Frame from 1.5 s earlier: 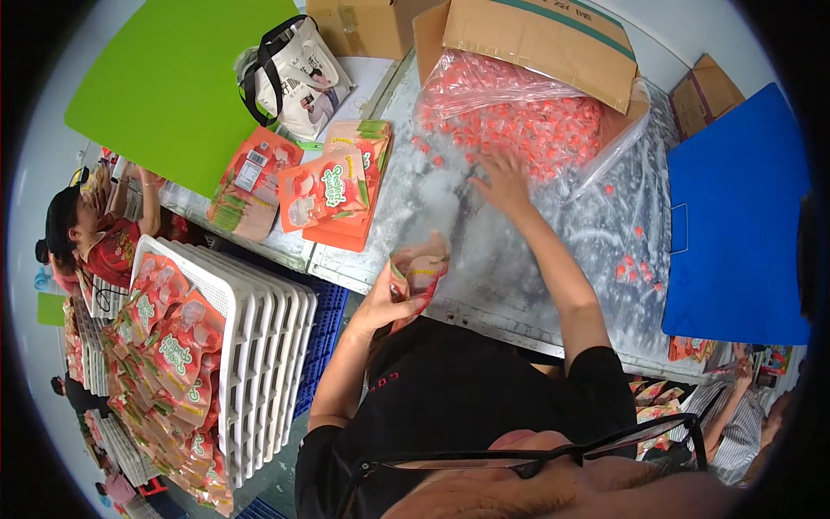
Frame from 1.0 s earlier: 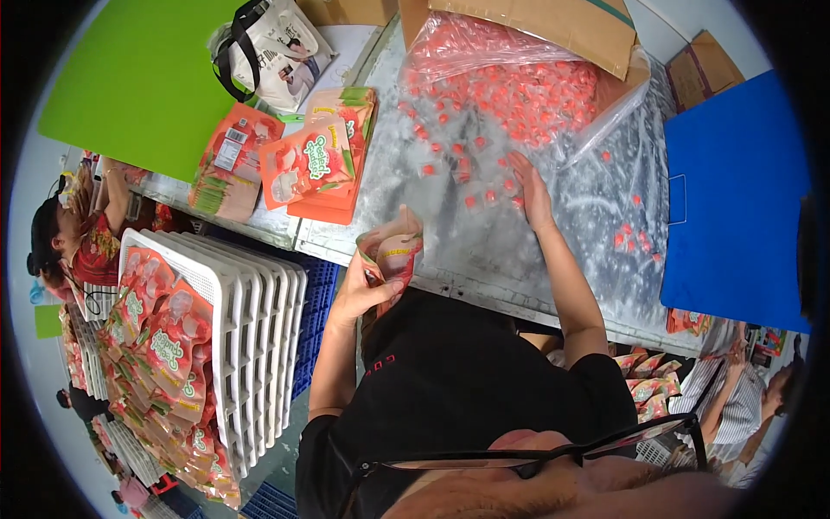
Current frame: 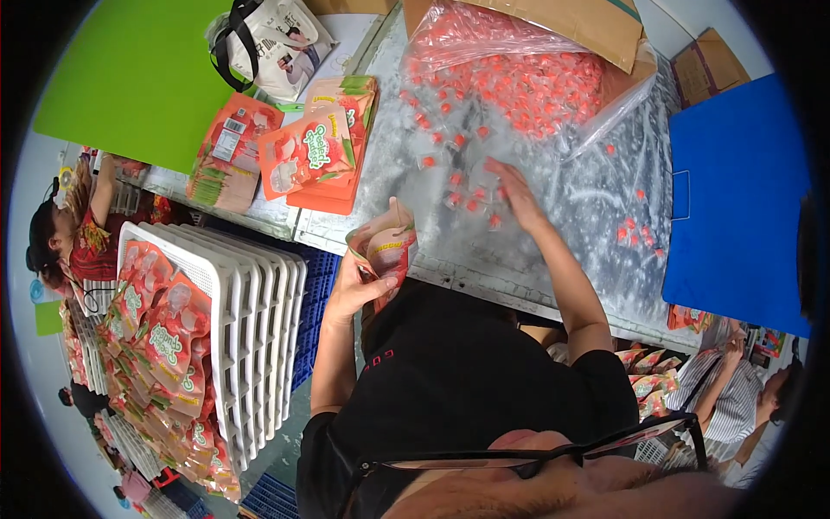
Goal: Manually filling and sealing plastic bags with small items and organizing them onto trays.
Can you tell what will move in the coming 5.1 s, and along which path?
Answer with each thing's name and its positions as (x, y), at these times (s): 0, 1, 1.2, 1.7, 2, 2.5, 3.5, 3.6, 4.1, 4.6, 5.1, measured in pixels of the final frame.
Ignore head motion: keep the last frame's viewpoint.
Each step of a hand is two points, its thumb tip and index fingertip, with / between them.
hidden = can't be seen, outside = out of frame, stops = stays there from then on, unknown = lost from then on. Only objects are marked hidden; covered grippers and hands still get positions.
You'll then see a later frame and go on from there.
red printed fudge pouch: (384, 254) (390, 237) (398, 234) (407, 226) (407, 223) (403, 218) (391, 220) (386, 223) (384, 221) (380, 221) (376, 222)
handful of red wrapped candies: (473, 199) (465, 205) (475, 214) (462, 189) (450, 196) hidden hidden hidden hidden hidden hidden
handful of red wrapped candies: hidden hidden hidden hidden hidden hidden (440, 127) (437, 130) (455, 167) (470, 181) (446, 182)
left hand: (394, 283)/(378, 224) (405, 272)/(383, 214) (414, 268)/(394, 213) (444, 253)/(414, 198) (446, 248)/(408, 194) (434, 238)/(387, 193) (424, 245)/(370, 193) (422, 248)/(367, 198) (419, 251)/(366, 197) unknown
right hand: (491, 187)/(482, 166) (459, 221)/(451, 199) (467, 217)/(467, 208) (489, 153)/(468, 162) (474, 172)/(451, 174) (429, 212)/(420, 205) (413, 159)/(413, 129) (412, 157)/(413, 125) (467, 155)/(466, 132) (476, 188)/(472, 163) (433, 201)/(424, 162)

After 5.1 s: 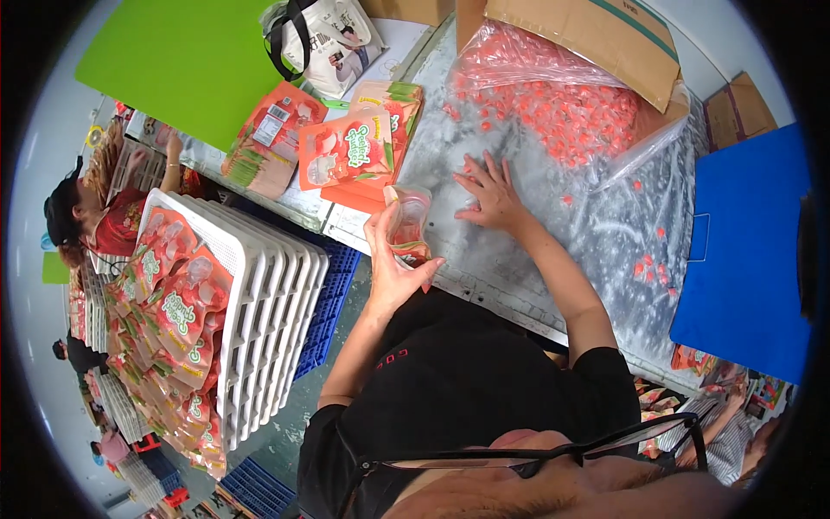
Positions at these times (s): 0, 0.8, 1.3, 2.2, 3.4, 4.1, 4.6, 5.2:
red printed fudge pouch: (409, 226) (447, 215) (452, 214) (427, 236) (451, 248) (445, 256) (445, 253) (249, 196)
handful of red wrapped candies: (477, 197) (467, 178) (455, 214) hidden hidden hidden hidden hidden
left hand: (439, 261)/(394, 201) (477, 250)/(429, 188) (480, 246)/(424, 187) (454, 257)/(447, 211) (424, 224)/(438, 219) (439, 232)/(440, 222) (416, 225)/(429, 224) (193, 224)/(194, 206)
right hand: (463, 213)/(459, 174) (490, 152)/(477, 150) (487, 165)/(465, 159) (459, 255)/(442, 238) (473, 218)/(469, 212) (458, 229)/(453, 221) (472, 223)/(465, 225) (421, 171)/(416, 162)

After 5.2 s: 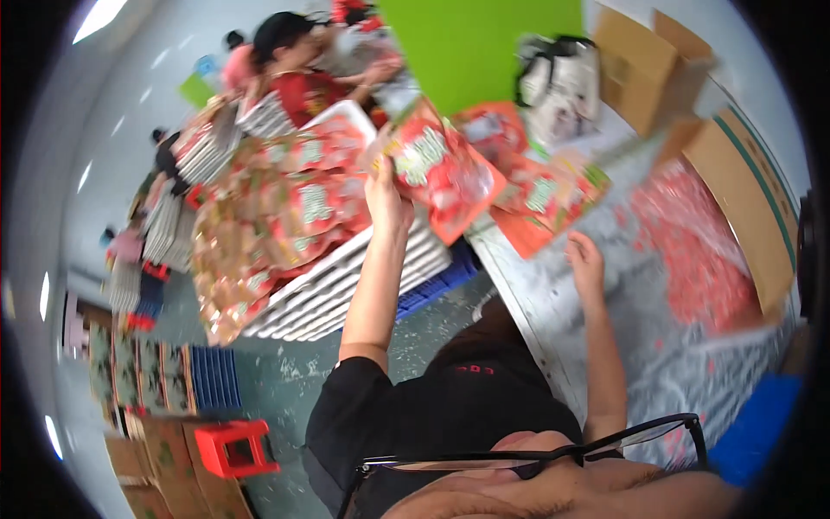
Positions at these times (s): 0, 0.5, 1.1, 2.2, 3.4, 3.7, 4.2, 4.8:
red printed fudge pouch: (437, 169) (336, 153) stops
red printed fudge pouch: (545, 191) (545, 191) (545, 191) (563, 248) (567, 316) (564, 310) (567, 302) (570, 294)
handful of red wrapped candies: hidden hidden hidden hidden (643, 300) (630, 325) (623, 329) (605, 321)
left hand: (381, 154)/(389, 141) (343, 149)/(330, 123) (412, 144)/(404, 136) (564, 274)/(550, 277) (536, 329)/(568, 300) (532, 324)/(561, 292) unknown
right hand: (568, 244)/(567, 235) (558, 251)/(554, 249) (584, 266)/(578, 265) (548, 299)/(554, 284) (635, 299)/(647, 285) (666, 334)/(657, 311) (607, 345)/(634, 319) (593, 319)/(599, 311)

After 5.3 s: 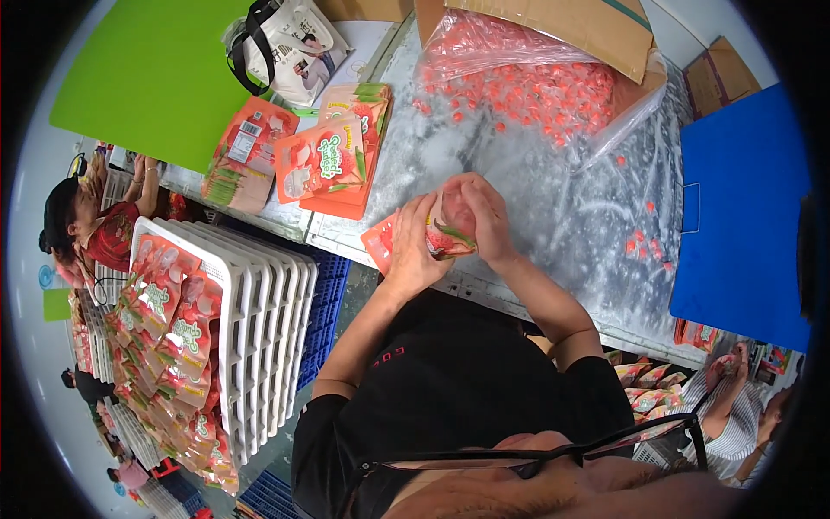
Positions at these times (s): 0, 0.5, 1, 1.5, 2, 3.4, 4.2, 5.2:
red printed fudge pouch: (421, 234) (424, 230) (417, 241) (411, 247) (412, 245) (431, 235) (412, 238) (398, 245)
handful of red wrapped candies: hidden (508, 119) (491, 160) (496, 174) (493, 181) (471, 213) hidden hidden
handful of red wrapped candies: hidden hidden hidden hidden hidden hidden (522, 145) (483, 195)
left hand: (457, 252)/(433, 193) (434, 247)/(394, 191) (426, 251)/(393, 200) (418, 254)/(389, 204) (426, 260)/(395, 208) (455, 256)/(431, 202) (421, 254)/(395, 209) (406, 261)/(381, 217)
right hand: (464, 189)/(447, 190) (482, 126)/(495, 105) (509, 165)/(504, 147) (508, 173)/(508, 144) (490, 191)/(488, 160) (473, 204)/(462, 195) (508, 154)/(511, 134) (474, 192)/(464, 179)

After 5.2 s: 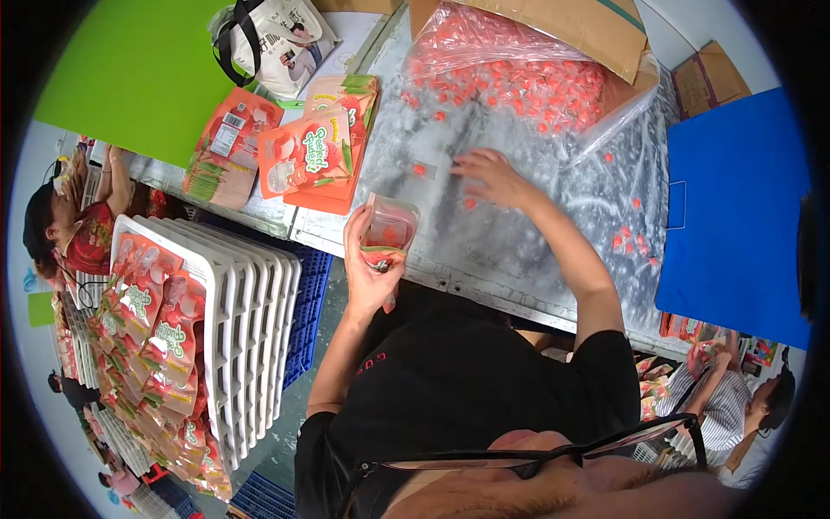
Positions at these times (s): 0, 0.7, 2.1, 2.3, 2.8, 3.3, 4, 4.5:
red printed fudge pouch: (388, 239) (419, 235) (457, 222) (443, 218) (442, 219) (428, 237) (415, 245) (421, 247)
handful of red wrapped candies: (472, 189) (507, 221) hidden hidden hidden hidden hidden hidden
left hand: (396, 256)/(370, 211) (434, 250)/(405, 201) (472, 250)/(445, 192) (461, 241)/(428, 192) (474, 237)/(420, 191) (441, 267)/(426, 192) (414, 232)/(413, 222) (394, 221)/(402, 219)
right hand: (463, 186)/(453, 172) (497, 222)/(498, 214) (520, 206)/(515, 190) (509, 243)/(510, 228) (455, 243)/(446, 202) (467, 259)/(463, 253) (454, 216)/(449, 195) (444, 215)/(440, 216)

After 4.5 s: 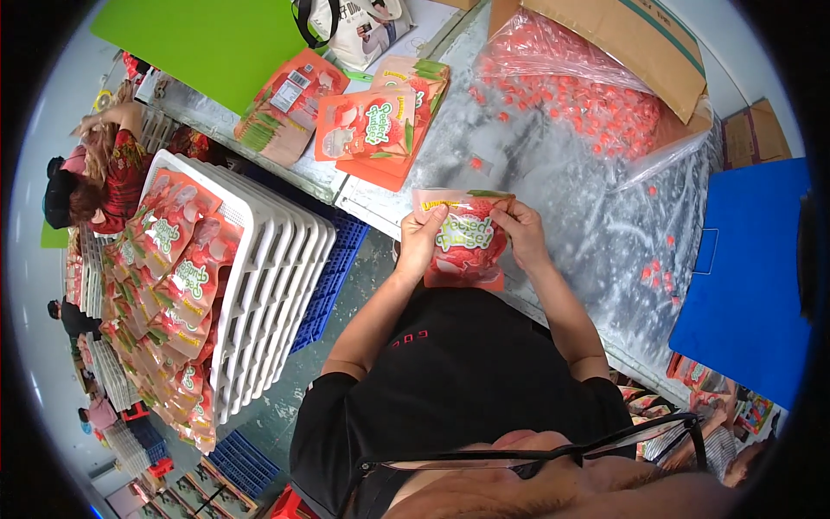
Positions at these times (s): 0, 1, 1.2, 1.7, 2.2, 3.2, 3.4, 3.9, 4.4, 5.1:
red printed fudge pouch: (464, 239) (456, 232) (464, 238) (237, 211) (194, 259) (190, 244) stops
red printed fudge pouch: (366, 125) (366, 125) (366, 125) (366, 125) (366, 125) (365, 123) (385, 131) (409, 178) (416, 201) (444, 234)
left hand: (443, 209)/(450, 208) (426, 203)/(440, 204) (439, 203)/(460, 209) (197, 231)/(215, 215) (211, 205)/(186, 195) (404, 140)/(397, 141) (418, 156)/(405, 160) (441, 196)/(435, 199) (452, 210)/(445, 206) (450, 262)/(436, 260)
right hand: (492, 212)/(488, 212) (486, 203)/(477, 197) (496, 203)/(490, 191) (464, 153)/(451, 137) (462, 188)/(456, 188) (469, 195)/(461, 195) (462, 185)/(459, 171) (453, 214)/(449, 198) (463, 223)/(464, 221) (464, 283)/(458, 275)

